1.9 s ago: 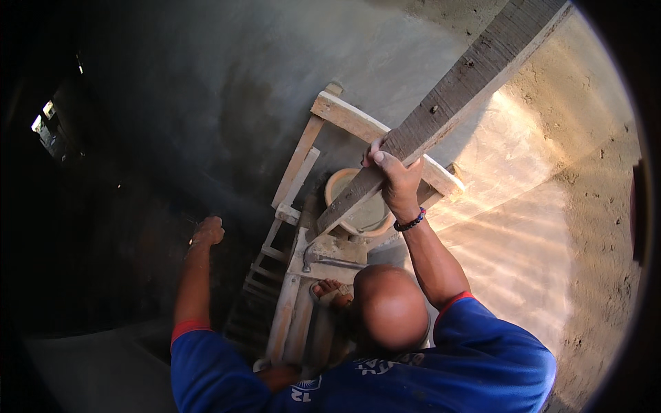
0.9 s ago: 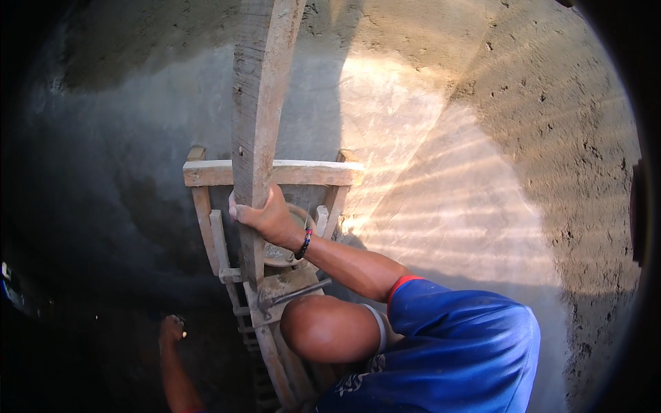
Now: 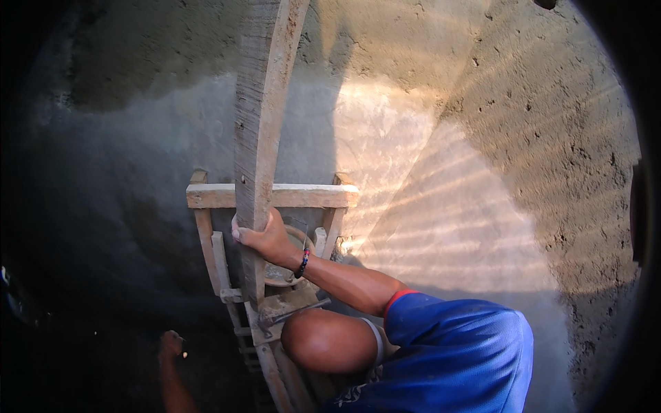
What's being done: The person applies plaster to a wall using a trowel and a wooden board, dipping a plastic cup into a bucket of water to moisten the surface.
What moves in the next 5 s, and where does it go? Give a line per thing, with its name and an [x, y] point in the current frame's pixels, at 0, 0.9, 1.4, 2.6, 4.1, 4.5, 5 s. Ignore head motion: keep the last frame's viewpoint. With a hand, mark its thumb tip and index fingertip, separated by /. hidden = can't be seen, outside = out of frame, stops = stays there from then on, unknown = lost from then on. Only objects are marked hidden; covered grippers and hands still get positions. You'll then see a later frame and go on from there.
long wooden board: [260, 119] [284, 67] [296, 62] [268, 27] [275, 11] [287, 22] [288, 31]
left hand: [179, 340]/[177, 339] [185, 332]/[183, 331] [188, 332]/[186, 331] [178, 337]/[173, 337] [184, 317]/[179, 316] [191, 315]/[187, 316] [185, 326]/[180, 324]
right hand: [235, 234]/[236, 217] [245, 225]/[246, 220] [247, 218]/[249, 214] [232, 224]/[233, 220] [232, 232]/[232, 228] [244, 229]/[244, 225] [240, 233]/[242, 230]

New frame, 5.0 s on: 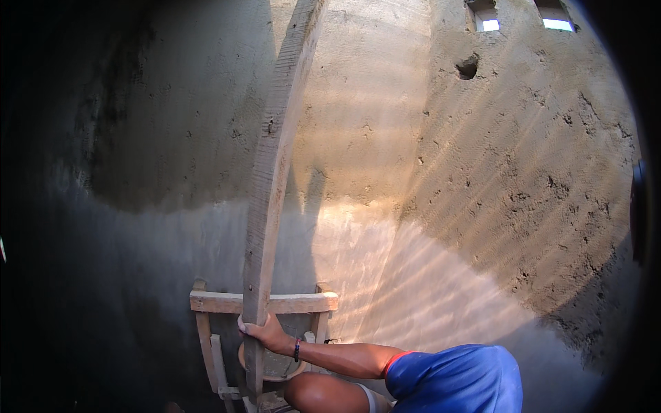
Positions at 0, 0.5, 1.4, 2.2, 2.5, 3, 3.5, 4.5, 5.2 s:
long wooden board: [270, 170] [266, 271] [190, 299] [156, 404] outside outside outside outside outside
left hand: outside/[175, 411] [174, 405]/[172, 405] [137, 303]/[108, 268] outside outside outside outside unknown
right hand: [240, 326]/[241, 325] [247, 318]/[245, 306] [188, 358]/[174, 340] [180, 320]/[130, 291] [230, 317]/[177, 314] [226, 324]/[176, 318] [192, 367]/[166, 358] [159, 387]/[147, 384] outside/[163, 408]

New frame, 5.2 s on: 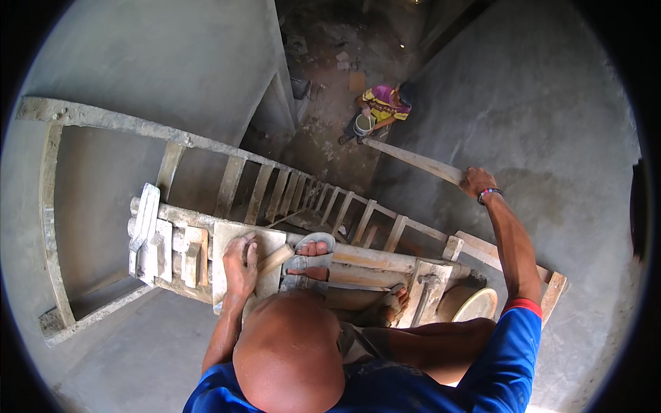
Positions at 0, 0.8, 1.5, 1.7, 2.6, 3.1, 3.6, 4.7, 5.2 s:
long wooden board: [418, 160] [409, 160] [403, 159] [400, 160] [467, 176] [618, 161] [472, 183] [494, 217] [431, 189]
white plastic bucket: [364, 125] [364, 125] [364, 125] [332, 155] [285, 160] [261, 200] [244, 230] [325, 163] [283, 96]
left hand: [253, 245]/[253, 236] [252, 251]/[252, 242] [261, 242]/[261, 232] [263, 239]/[263, 229] [437, 198]/[442, 157] [559, 193]/[550, 153] [430, 45]/[401, 24] [360, 153]/[349, 158] [344, 44]/[331, 60]
right hand: [461, 185]/[468, 178] [446, 176]/[449, 172] [451, 167]/[456, 159] [450, 168]/[454, 159] [622, 215]/[610, 164] [467, 204]/[481, 171] [411, 175]/[450, 147] [539, 216]/[548, 181] [476, 194]/[479, 167]

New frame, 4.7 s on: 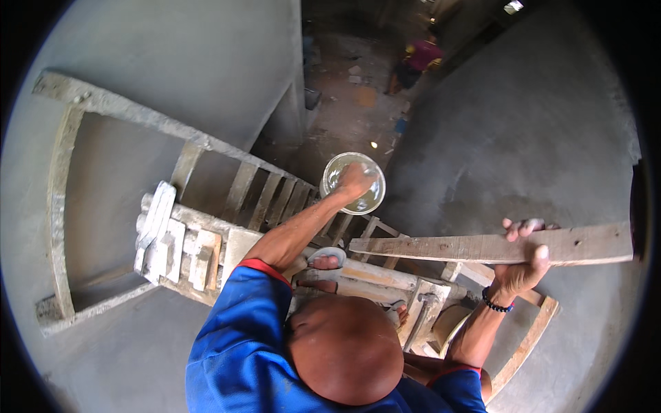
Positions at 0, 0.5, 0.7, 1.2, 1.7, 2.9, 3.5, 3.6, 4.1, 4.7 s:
long wooden board: [501, 249] [450, 216] [439, 221] [419, 235] [366, 241] [421, 263] [397, 267] [388, 267] [375, 250] [361, 249]
white plastic bucket: [353, 184] [336, 119] [339, 93] [349, 110] [361, 137] [379, 160] [389, 159] [391, 159] [382, 165] [377, 167]
left hand: [379, 175]/[366, 178] [395, 78]/[377, 89] [418, 25]/[389, 50] [410, 19]/[368, 34] [431, 93]/[407, 102] [428, 136]/[403, 142] [438, 134]/[415, 139] [438, 135]/[417, 140] [439, 145]/[416, 150] [443, 155]/[413, 161]
right hand: [539, 251]/[549, 222] [487, 227]/[492, 204] [486, 244]/[496, 216] [422, 244]/[437, 223] [397, 264]/[410, 242] [325, 220]/[326, 215] [321, 226]/[315, 223] [322, 231]/[314, 228] [330, 219]/[323, 218] [320, 221]/[309, 219]

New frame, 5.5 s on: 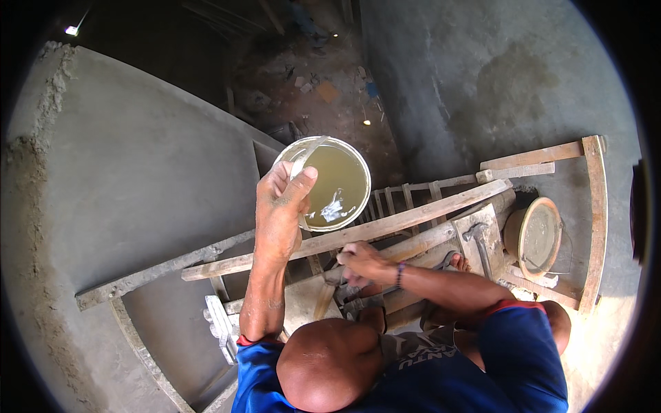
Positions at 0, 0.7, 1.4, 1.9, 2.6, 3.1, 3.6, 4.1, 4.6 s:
white plastic bucket: [324, 184] [399, 189] [616, 187] hidden hidden hidden hidden hidden hidden
left hand: [311, 166]/[301, 188] [411, 165]/[410, 172] [627, 195]/[612, 206] unknown
right hand: [341, 257]/[343, 261] [359, 202]/[358, 199] [489, 196]/[470, 185] [625, 275]/[621, 243] unknown

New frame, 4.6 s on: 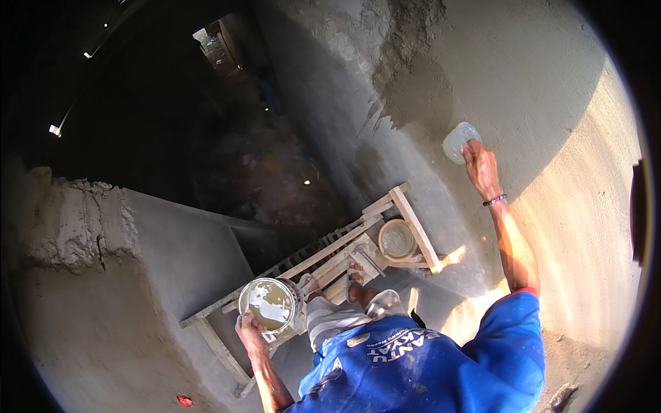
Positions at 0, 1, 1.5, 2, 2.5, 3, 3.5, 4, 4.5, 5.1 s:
white plastic bucket: [271, 307] [270, 290] [280, 279] [291, 270] [298, 270] [307, 269] [320, 270] [325, 275] [343, 279] [414, 297]
clear plastic cup: [461, 142] [519, 230] [516, 219] [541, 312] [543, 282] [520, 352] [544, 332] [476, 357] [517, 341] hidden
left hand: [247, 312]/[251, 319] [246, 288]/[250, 297] [253, 275]/[254, 283] [267, 261]/[268, 271] [275, 258]/[275, 269] [289, 256]/[287, 267] [303, 259]/[299, 268] [309, 262]/[303, 271] [334, 271]/[325, 277] [411, 292]/[403, 296]
right hand: [464, 150]/[469, 150] [524, 240]/[527, 239] [528, 219]/[527, 221] [545, 317]/[546, 319] [550, 282]/[549, 285] [524, 357]/[526, 355] [557, 329]/[553, 333] [484, 355]/[481, 355] [526, 342]/[524, 346] [386, 272]/[385, 264]

